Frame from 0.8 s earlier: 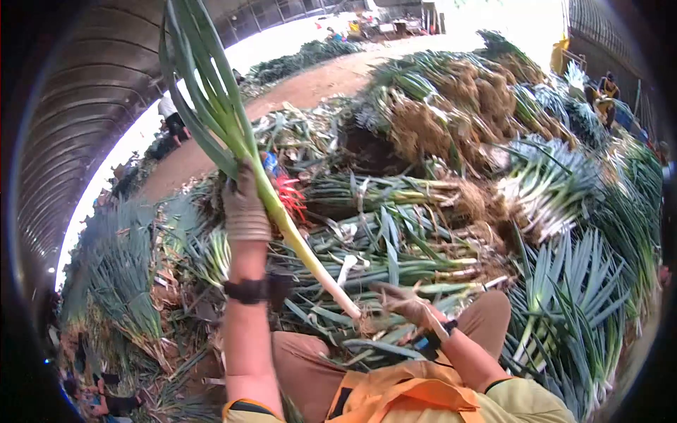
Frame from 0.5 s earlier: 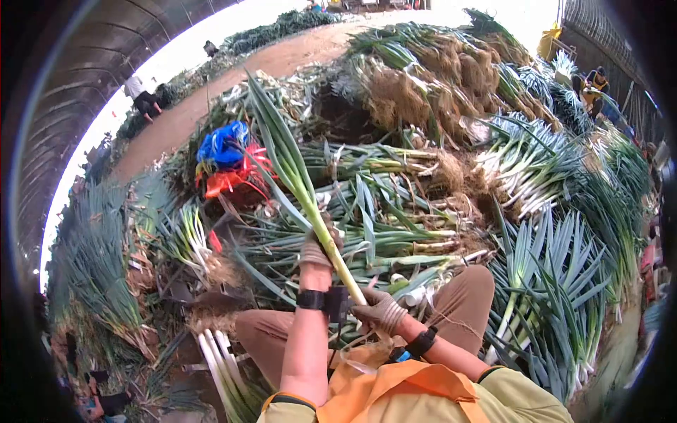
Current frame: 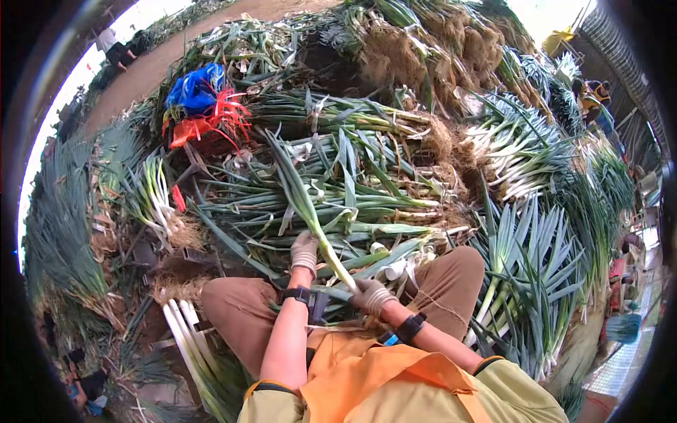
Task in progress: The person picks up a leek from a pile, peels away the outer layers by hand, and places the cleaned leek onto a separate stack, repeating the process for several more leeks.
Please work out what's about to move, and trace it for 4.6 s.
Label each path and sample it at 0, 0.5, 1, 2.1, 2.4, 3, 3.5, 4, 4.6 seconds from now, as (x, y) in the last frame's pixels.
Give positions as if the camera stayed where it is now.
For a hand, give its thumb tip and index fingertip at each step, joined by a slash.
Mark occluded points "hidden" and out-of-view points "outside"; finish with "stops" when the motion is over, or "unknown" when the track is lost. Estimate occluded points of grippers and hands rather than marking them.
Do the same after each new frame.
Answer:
long leek with white stalk: (312, 222) (317, 224) (307, 219) (274, 214) (281, 219) (147, 187) (187, 203) (520, 136) hidden
long outer leek leaf: hidden hidden hidden (315, 207) (310, 220) (312, 218) (308, 231) stops
left hand: (317, 235)/(313, 234) (364, 332)/(371, 327) (300, 187)/(299, 197) (296, 229)/(293, 191) (290, 210)/(291, 177) (111, 123)/(112, 137) (148, 155)/(152, 169) (459, 197)/(460, 182) (362, 289)/(360, 290)
right hand: (350, 297)/(350, 283) (352, 297)/(352, 282) (361, 311)/(354, 305) (341, 285)/(336, 285) (353, 292)/(360, 292) (376, 284)/(367, 265) (432, 315)/(433, 287) (491, 207)/(492, 202) (399, 213)/(403, 213)

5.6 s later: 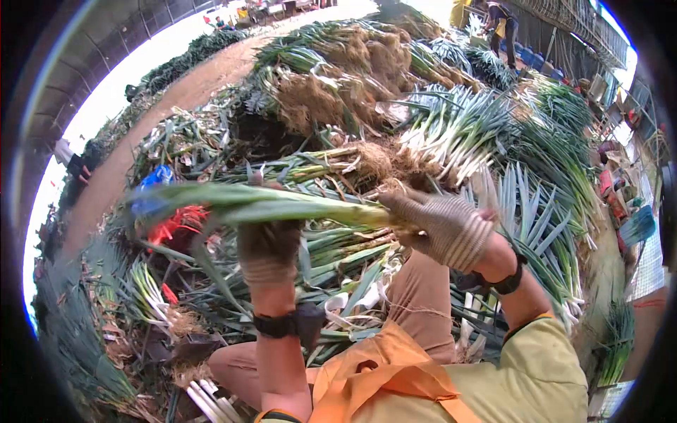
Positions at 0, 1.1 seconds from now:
leek with yellowish stalk: (307, 206) (219, 274)
left hand: (249, 207)/(259, 185) (302, 319)/(303, 313)
right hand: (406, 236)/(393, 209) (303, 319)/(301, 316)

